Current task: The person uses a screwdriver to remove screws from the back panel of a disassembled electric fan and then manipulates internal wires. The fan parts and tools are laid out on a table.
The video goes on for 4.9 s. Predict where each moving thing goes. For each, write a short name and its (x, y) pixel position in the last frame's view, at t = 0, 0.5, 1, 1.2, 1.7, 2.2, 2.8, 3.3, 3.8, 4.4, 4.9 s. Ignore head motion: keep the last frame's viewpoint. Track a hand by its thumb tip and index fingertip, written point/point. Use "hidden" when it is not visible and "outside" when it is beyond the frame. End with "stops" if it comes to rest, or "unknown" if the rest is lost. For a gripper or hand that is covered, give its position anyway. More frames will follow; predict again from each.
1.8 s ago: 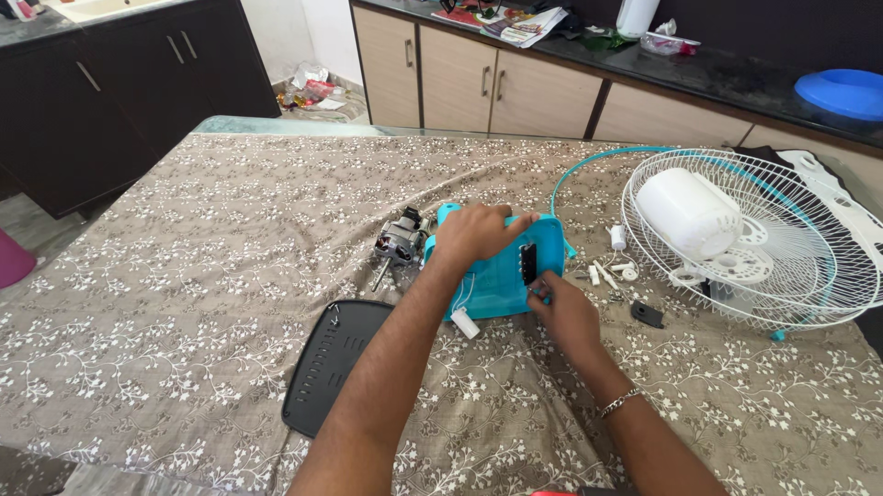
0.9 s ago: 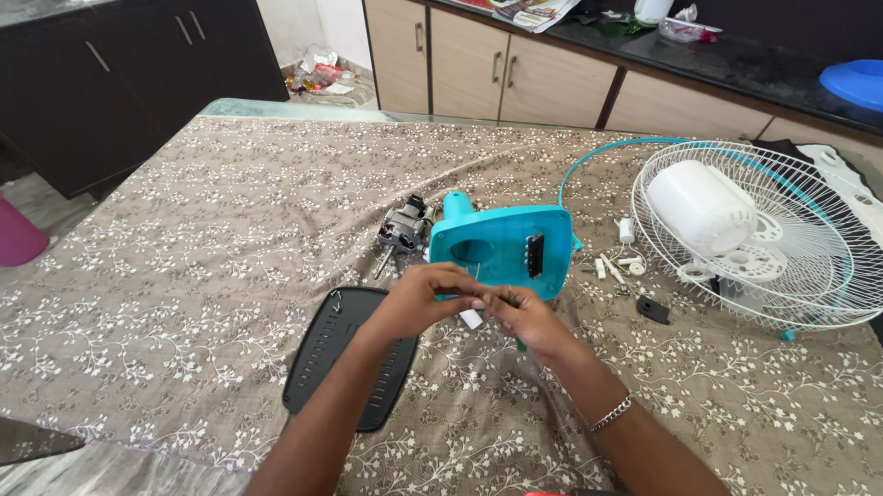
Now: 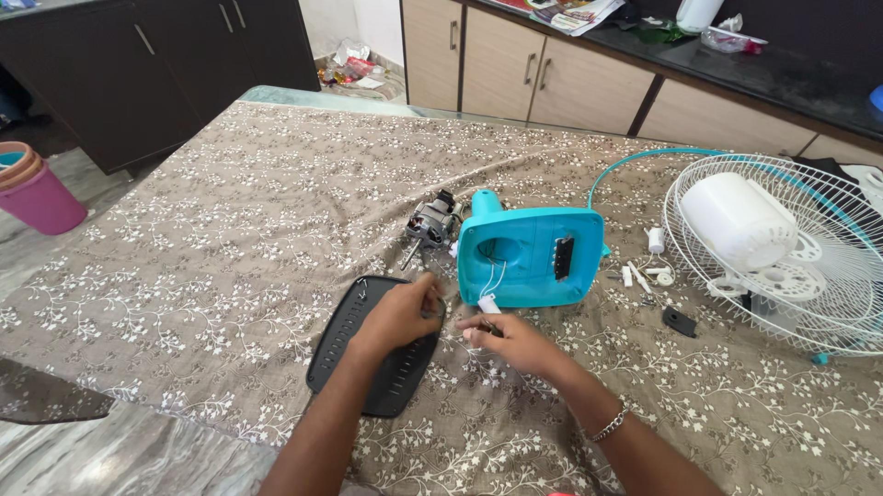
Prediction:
black switch block with white buttons: (563, 258) (563, 258) (563, 258) (563, 258) (569, 253) (576, 261) (629, 315) (636, 330) hidden hidden (638, 331)
green-handled screwdriver: (491, 331) (525, 317) (536, 314) (544, 308) hidden hidden hidden hidden (623, 343) (609, 337) (609, 336)
left hand: (439, 320)/(438, 295) (425, 333)/(424, 300) (434, 319)/(438, 281) (437, 305)/(435, 274) (519, 241)/(514, 199) (538, 234)/(560, 202) (529, 232)/(541, 205) (476, 195)/(470, 196) (450, 243)/(463, 242) stops
right hand: (470, 336)/(460, 331) (503, 320)/(496, 319) (514, 317)/(508, 316) (525, 310)/(518, 308) (554, 267)/(589, 250) (558, 268)/(584, 264) (634, 313)/(646, 299) (643, 331)/(650, 317) (623, 316)/(620, 303) (591, 314)/(605, 301) (485, 321)/(494, 280)

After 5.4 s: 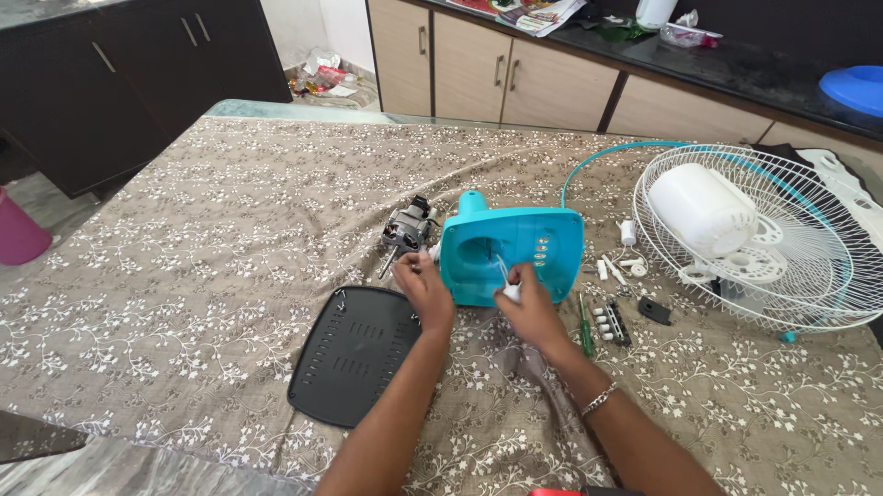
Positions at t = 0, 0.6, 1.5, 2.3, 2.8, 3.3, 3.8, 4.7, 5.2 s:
white capacitor with wire leads: (510, 291) hidden hidden (509, 302) (507, 308) (508, 306) (510, 304) (523, 309) (519, 313)
left hand: (426, 252)/(425, 257) (478, 263)/(490, 269) (481, 266)/(484, 268) (493, 280)/(486, 272) (487, 274)/(485, 270) (487, 269)/(491, 259) (488, 272)/(496, 262) (483, 262)/(482, 255) (480, 264)/(479, 260)
right hand: (494, 290)/(511, 279) (510, 291)/(506, 281) (505, 278)/(503, 276) (524, 271)/(514, 277) (500, 282)/(497, 288) (505, 280)/(502, 283) (509, 277)/(500, 283) (525, 275)/(514, 281) (515, 281)/(506, 285)

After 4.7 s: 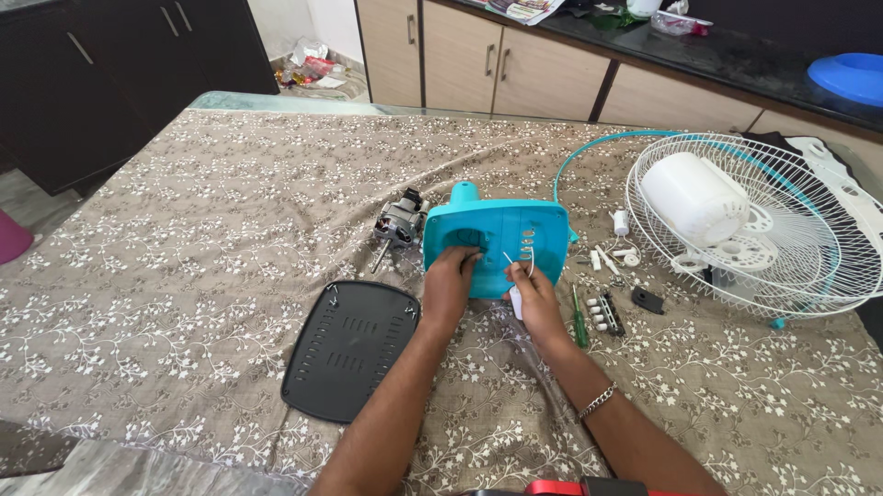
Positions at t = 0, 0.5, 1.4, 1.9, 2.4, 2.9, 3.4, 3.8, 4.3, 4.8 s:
white capacitor with wire leads: (516, 302) (513, 305) (533, 321) (542, 318) (556, 304) (557, 308) (566, 305) (558, 309) (552, 308) hidden
left hand: (475, 256)/(474, 249) (472, 257)/(471, 253) (492, 255)/(507, 257) (510, 275)/(504, 272) (508, 275)/(513, 275) (514, 290)/(518, 280) (498, 284)/(501, 266) (507, 295)/(509, 282) (507, 295)/(510, 283) (498, 267)/(500, 254)
right hand: (518, 267)/(507, 274) (508, 273)/(499, 278) (523, 288)/(519, 293) (537, 287)/(531, 290) (532, 290)/(530, 285) (533, 294)/(532, 288) (542, 288)/(541, 285) (534, 294)/(534, 292) (528, 294)/(526, 290) (529, 273)/(525, 272)

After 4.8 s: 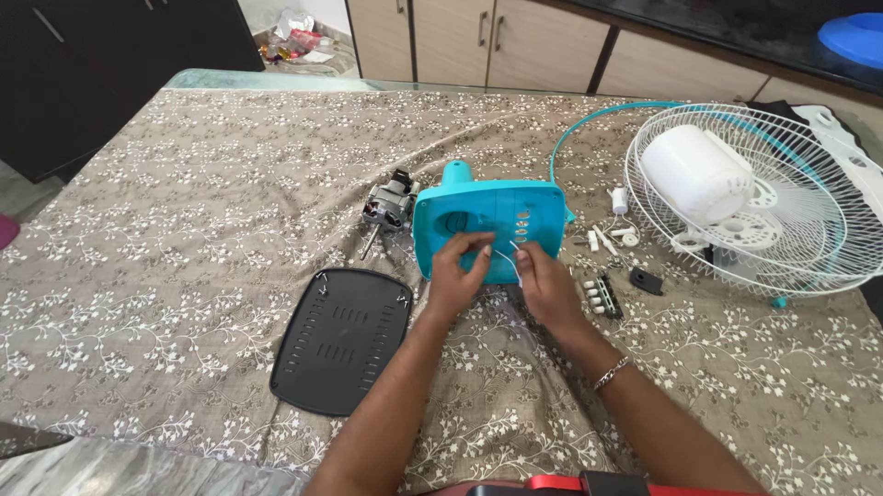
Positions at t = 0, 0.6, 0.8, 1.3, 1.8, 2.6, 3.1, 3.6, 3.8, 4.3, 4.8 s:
left hand: (489, 250)/(490, 237) (498, 258)/(501, 237) (497, 260)/(502, 246) (497, 256)/(497, 240) (490, 255)/(477, 233) (494, 259)/(467, 221) (486, 253)/(475, 237) (495, 259)/(477, 228) (493, 260)/(474, 228) (496, 265)/(500, 251) (481, 250)/(484, 242)

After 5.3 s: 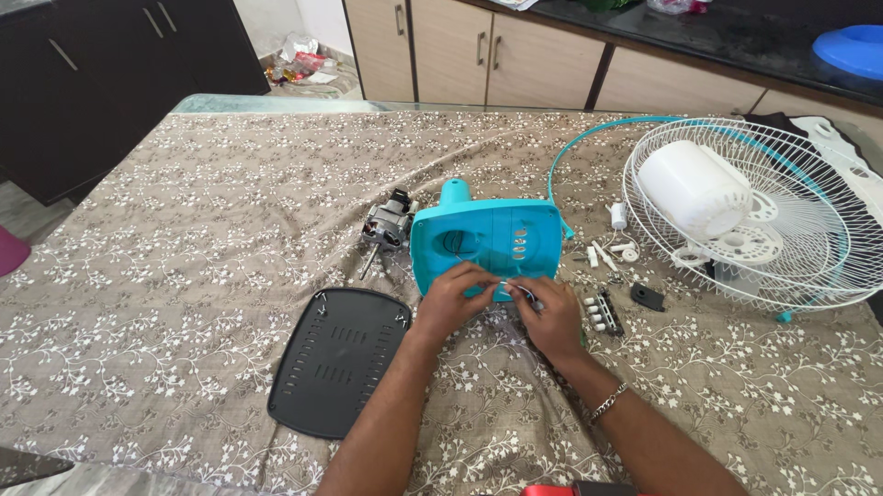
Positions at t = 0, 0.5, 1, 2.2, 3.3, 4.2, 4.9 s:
white capacitor with wire leads: hidden hidden (511, 307) (479, 348) hidden hidden hidden
green-handled screwdriver: (584, 335) (584, 335) (584, 335) (586, 327) (547, 281) (537, 295) (553, 288)
left hand: (494, 289)/(496, 278) (488, 284)/(493, 272) (501, 290)/(503, 273) (508, 332)/(513, 302) (504, 332)/(504, 322) stops
right hand: (509, 291)/(512, 285) (510, 291)/(510, 284) (525, 278)/(527, 272) (573, 329)/(565, 308) (533, 289)/(532, 292) (522, 306)/(529, 301) (534, 293)/(541, 293)

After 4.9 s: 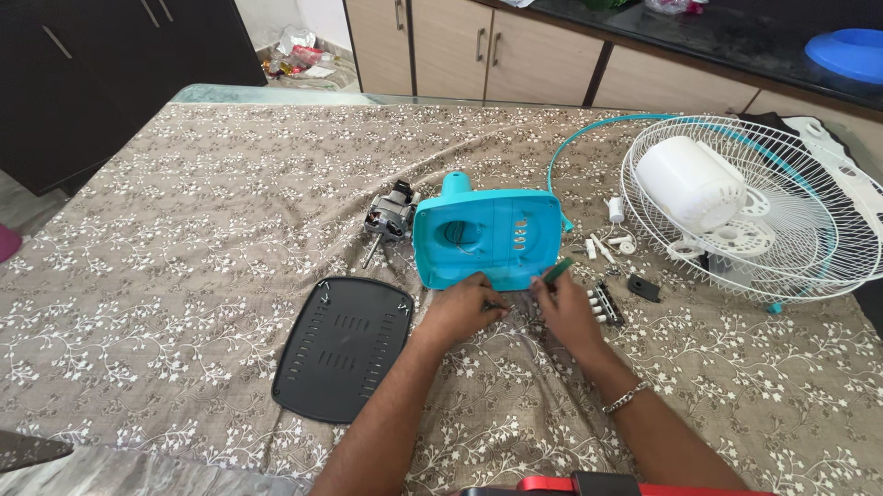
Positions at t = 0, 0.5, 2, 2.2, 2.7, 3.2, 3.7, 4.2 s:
left hand: (505, 319)/(504, 310) (494, 308)/(490, 303) (504, 271)/(507, 261) (510, 274)/(512, 264) (510, 273)/(512, 265) (512, 276)/(514, 266) (498, 264)/(491, 261) (512, 279)/(510, 269)
right hand: (532, 279)/(539, 280) (530, 292)/(547, 251) (521, 271)/(522, 284) (521, 275)/(521, 283) (521, 276)/(521, 284) (524, 276)/(522, 282) (516, 285)/(539, 285) (517, 282)/(535, 285)

